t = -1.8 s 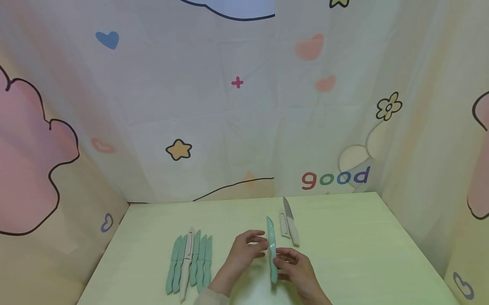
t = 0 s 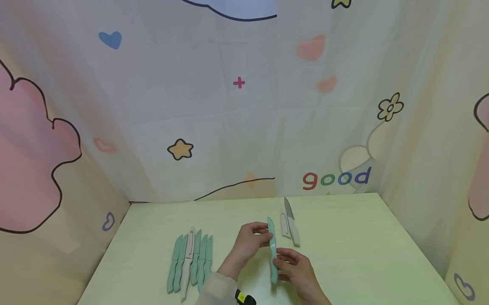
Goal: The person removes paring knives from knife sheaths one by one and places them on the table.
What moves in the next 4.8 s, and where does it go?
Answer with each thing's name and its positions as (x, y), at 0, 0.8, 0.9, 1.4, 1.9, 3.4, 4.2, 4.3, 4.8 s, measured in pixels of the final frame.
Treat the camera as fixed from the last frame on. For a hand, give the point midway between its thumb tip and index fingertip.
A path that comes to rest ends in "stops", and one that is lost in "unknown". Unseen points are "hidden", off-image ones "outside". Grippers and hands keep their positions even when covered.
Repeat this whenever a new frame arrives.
right hand: (273, 247) (273, 247) (273, 247) (273, 248) (273, 249) (272, 254) stops

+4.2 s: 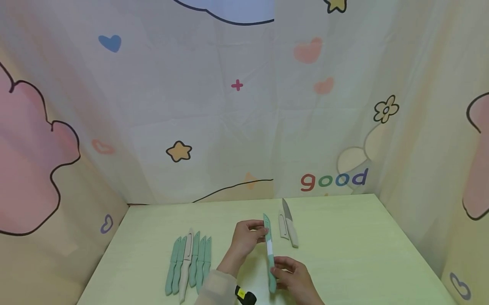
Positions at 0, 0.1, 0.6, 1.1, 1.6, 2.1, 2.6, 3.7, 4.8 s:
mint-handled paring knife: (271, 261) (271, 261) (271, 262) (270, 265) (272, 263) (274, 259) (276, 254) (276, 248) (274, 242)
mint green knife sheath: (267, 228) (267, 228) (266, 225) (262, 223) (260, 224) (265, 235) (267, 244) (269, 253) (267, 249)
left hand: (268, 222) (268, 222) (266, 220) (263, 217) (261, 219) (266, 229) (267, 237) (270, 245) (268, 242)
right hand: (271, 256) (271, 257) (271, 258) (270, 262) (271, 259) (274, 253) (275, 250) (276, 244) (273, 243)

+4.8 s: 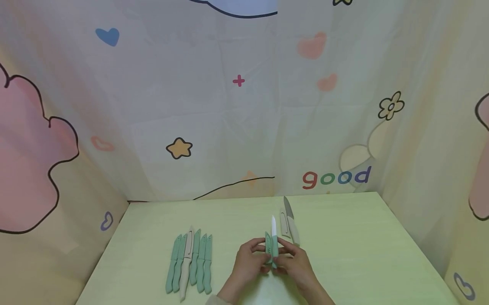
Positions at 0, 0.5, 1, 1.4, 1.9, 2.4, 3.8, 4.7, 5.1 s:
mint-handled paring knife: (275, 241) (275, 235) (276, 229) (276, 227) stops
mint green knife sheath: (268, 247) (268, 237) (268, 230) (266, 229) (267, 228) stops
left hand: (270, 240) (269, 234) (269, 229) (266, 228) (265, 225) (267, 224) (266, 223) (246, 240) (241, 247)
right hand: (274, 241) (274, 237) (276, 232) (276, 229) (273, 232) (274, 234) (272, 228) (251, 244) (244, 248)

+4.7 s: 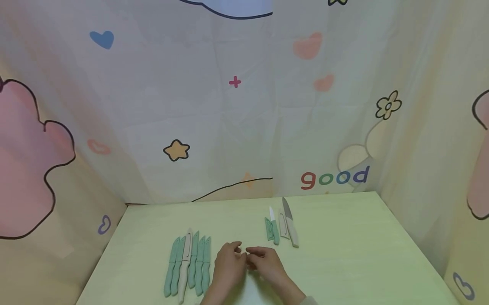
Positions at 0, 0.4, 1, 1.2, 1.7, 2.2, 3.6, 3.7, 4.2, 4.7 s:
mint-handled paring knife: (206, 267) (206, 267) (206, 267) (206, 267) (206, 267) (212, 266) (219, 264) (220, 263) (227, 261) (234, 258)
mint green knife sheath: (207, 250) (207, 250) (207, 250) (207, 250) (207, 250) (212, 249) (215, 245) (216, 244) (226, 242) (232, 239)
left hand: (245, 242) (239, 248) (227, 255) (221, 257) (219, 262) (219, 261) (221, 260) (222, 260) (229, 258) (237, 256)
right hand: (249, 246) (242, 250) (234, 258) (230, 260) (223, 264) (222, 263) (229, 259) (229, 258) (232, 255) (238, 253)

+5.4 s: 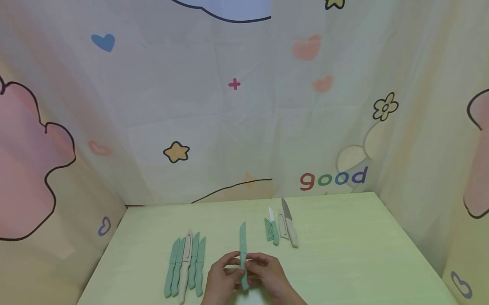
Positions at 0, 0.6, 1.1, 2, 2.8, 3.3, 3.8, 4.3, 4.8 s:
mint-handled paring knife: (244, 257) (250, 257) (253, 256) (262, 256) (266, 258) stops
mint green knife sheath: (243, 237) (250, 237) (253, 236) (262, 237) (265, 239) stops
left hand: (246, 254) (251, 253) (254, 251) (262, 252) (267, 254) (268, 256) (269, 256) (269, 254) (266, 241)
right hand: (246, 252) (251, 252) (255, 251) (262, 251) (265, 253) stops

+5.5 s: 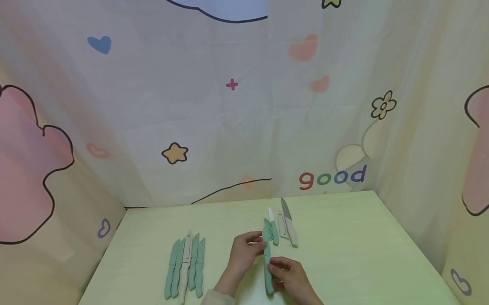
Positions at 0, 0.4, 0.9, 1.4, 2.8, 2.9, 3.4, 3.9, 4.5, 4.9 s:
mint-handled paring knife: (267, 262) (268, 262) (268, 262) (267, 262) (267, 269) (267, 269) (266, 271) (265, 272) (267, 260) (267, 254)
mint green knife sheath: (266, 241) (267, 241) (267, 241) (266, 240) (264, 234) (264, 234) (262, 230) (255, 228) (256, 239) (259, 246)
left hand: (265, 232) (266, 232) (266, 232) (265, 230) (263, 226) (263, 225) (262, 223) (255, 222) (257, 231) (259, 238)
right hand: (267, 256) (267, 257) (266, 257) (266, 258) (268, 267) (268, 267) (267, 269) (265, 269) (267, 256) (266, 251)

